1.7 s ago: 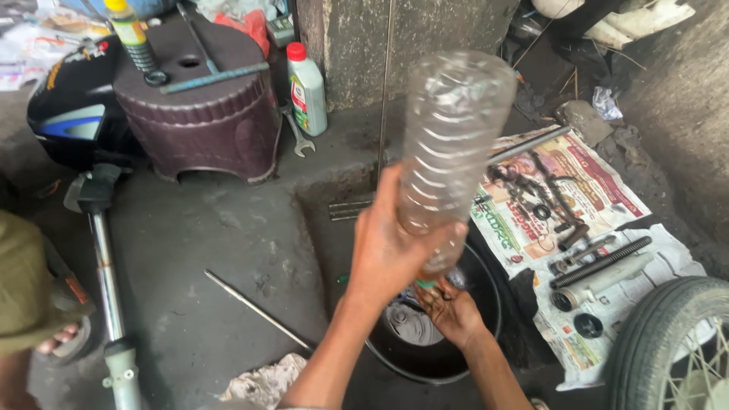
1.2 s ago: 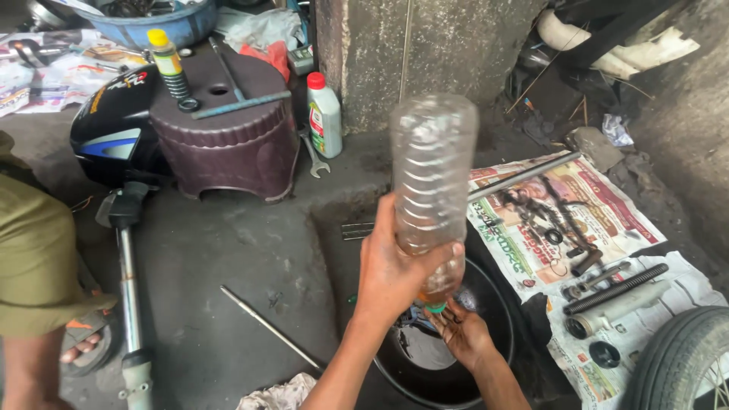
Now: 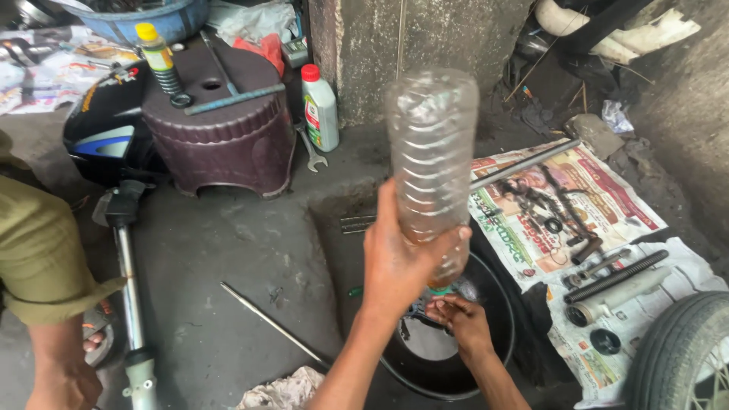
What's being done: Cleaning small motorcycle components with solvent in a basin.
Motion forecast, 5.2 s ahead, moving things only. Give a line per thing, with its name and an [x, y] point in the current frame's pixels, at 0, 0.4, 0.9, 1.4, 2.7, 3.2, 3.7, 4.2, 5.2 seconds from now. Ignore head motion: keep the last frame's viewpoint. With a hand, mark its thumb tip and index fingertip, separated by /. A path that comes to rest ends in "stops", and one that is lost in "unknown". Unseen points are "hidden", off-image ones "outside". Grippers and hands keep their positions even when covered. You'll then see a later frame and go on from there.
clear plastic solvent bottle with green cap: [434, 180] [434, 177] [426, 177] [436, 176] [442, 167] [443, 169] [437, 167] [436, 162] [395, 179]
left hand: [468, 232]/[416, 178] [471, 227]/[416, 174] [465, 228]/[412, 177] [468, 231]/[417, 175] [470, 231]/[419, 170] [464, 228]/[412, 171] [464, 230]/[414, 173] [466, 225]/[412, 167] [435, 219]/[381, 185]
right hand: [441, 302]/[435, 301] [443, 293]/[437, 296] [443, 302]/[438, 291] [444, 302]/[439, 291] [443, 303]/[443, 293] [446, 300]/[445, 292] [448, 301]/[446, 294] [457, 303]/[452, 297] [466, 299]/[459, 293]

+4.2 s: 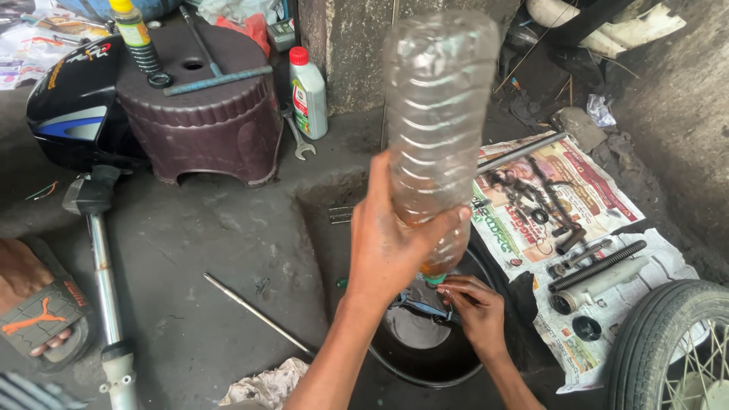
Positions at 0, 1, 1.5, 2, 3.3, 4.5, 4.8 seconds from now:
clear plastic solvent bottle with green cap: [436, 146] [392, 163] [392, 161] [388, 154] [301, 226] [307, 226] [313, 222]
small metal ring: hidden [441, 280] [439, 281] [436, 282] [522, 243] hidden hidden
left hand: [466, 211]/[411, 150] [432, 205]/[376, 170] [436, 204]/[382, 169] [436, 199]/[380, 165] [299, 206]/[312, 208] [296, 203]/[306, 210] [298, 201]/[314, 205]
right hand: [446, 291]/[441, 285] [455, 287]/[449, 280] [453, 288]/[447, 282] [452, 289]/[445, 283] [541, 247]/[527, 245] [548, 242]/[553, 237] [525, 246]/[526, 240]

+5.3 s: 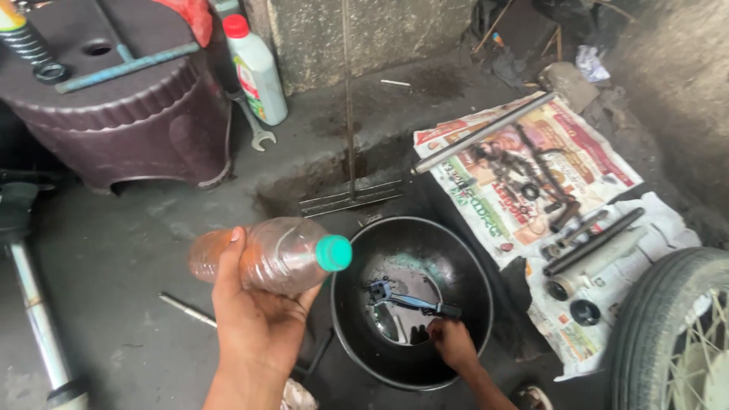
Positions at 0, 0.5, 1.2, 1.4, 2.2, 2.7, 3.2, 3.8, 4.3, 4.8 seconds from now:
clear plastic solvent bottle with green cap: [270, 255] [265, 262] [271, 227] [325, 209] [398, 183] [401, 191] [411, 195] [408, 194] [405, 198] [384, 198]
short black coil spring: [418, 335] [422, 323] [431, 301] [427, 303] [466, 301] [453, 305] [451, 305] [448, 305] [462, 311] [458, 318]
left hand: [234, 234]/[271, 227] [231, 237]/[265, 236] [333, 244]/[272, 221] [389, 249]/[323, 212] [461, 264]/[388, 212] [468, 271]/[395, 216] [476, 276]/[399, 214] [471, 274]/[394, 214] [472, 275]/[395, 215] [460, 264]/[386, 213]
right hand: [438, 334]/[431, 326] [436, 323]/[440, 301] [439, 290]/[424, 285] [435, 298]/[421, 289] [444, 296]/[450, 288] [441, 299]/[445, 306] [441, 300]/[439, 305] [444, 302]/[442, 306] [444, 302]/[447, 309] [440, 312]/[453, 306]

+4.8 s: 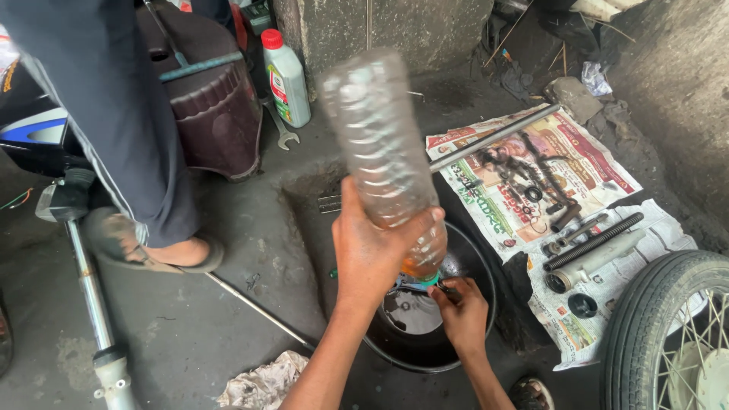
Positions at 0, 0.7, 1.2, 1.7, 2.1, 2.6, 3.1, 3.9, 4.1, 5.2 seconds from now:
clear plastic solvent bottle with green cap: [385, 165] [382, 163] [419, 171] [419, 169] [416, 168] [410, 164] [422, 169] [428, 163] [421, 161] [401, 155]
short black coil spring: [449, 293] [452, 302] [445, 301] hidden hidden hidden [426, 294] [431, 285] [426, 287] [411, 287]
left hand: [440, 212]/[386, 179] [440, 209]/[386, 176] [463, 228]/[411, 183] [464, 226]/[409, 183] [461, 224]/[408, 177] [456, 221]/[403, 177] [451, 222]/[401, 181] [431, 219]/[395, 168] [423, 215]/[384, 167] [419, 212]/[379, 170]
right hand: [433, 287]/[444, 283] [433, 295]/[441, 293] [432, 300]/[434, 288] [434, 291]/[429, 287] [440, 292]/[436, 292] [430, 279]/[424, 276] [427, 284]/[420, 278] [436, 270]/[428, 278] [429, 269]/[428, 277] [414, 279]/[409, 276]

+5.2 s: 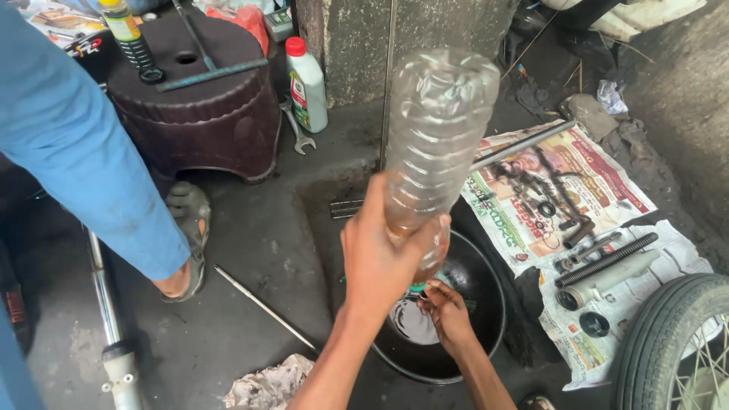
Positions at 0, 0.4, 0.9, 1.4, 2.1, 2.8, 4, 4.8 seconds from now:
clear plastic solvent bottle with green cap: [433, 165] [430, 164] [422, 164] [431, 168] [420, 167] [428, 167] [428, 167] [429, 180]
short black coil spring: [424, 296] [427, 299] [436, 291] [441, 291] [444, 290] [453, 285] [449, 294] [449, 291]
right hand: [428, 289]/[422, 285] [435, 280]/[428, 295] [413, 298]/[428, 284] [413, 301]/[432, 275] [419, 301]/[435, 282] [415, 303]/[449, 277] [445, 302]/[447, 286] [433, 290]/[442, 287]

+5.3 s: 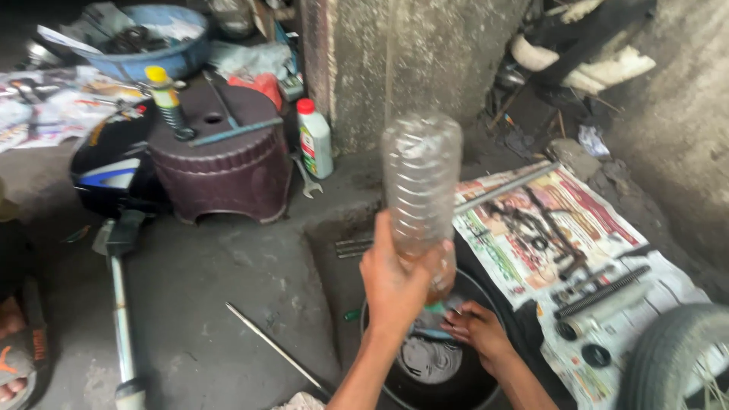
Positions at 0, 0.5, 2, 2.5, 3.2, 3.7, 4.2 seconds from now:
clear plastic solvent bottle with green cap: [421, 207] [413, 204] [407, 195] [345, 318] outside outside outside
short black coil spring: [458, 315] [451, 320] [463, 315] [464, 332] [465, 350] [484, 359] [477, 367]
left hand: [447, 246]/[411, 216] [441, 240]/[407, 219] [441, 236]/[402, 212] [338, 302]/[354, 300] outside [437, 349]/[439, 357] [433, 323]/[429, 333]
right hand: [454, 317]/[457, 314] [450, 319]/[441, 308] [452, 321]/[447, 307] [469, 303]/[462, 286] [461, 358]/[457, 345] [471, 368]/[472, 352] [474, 372]/[475, 360]

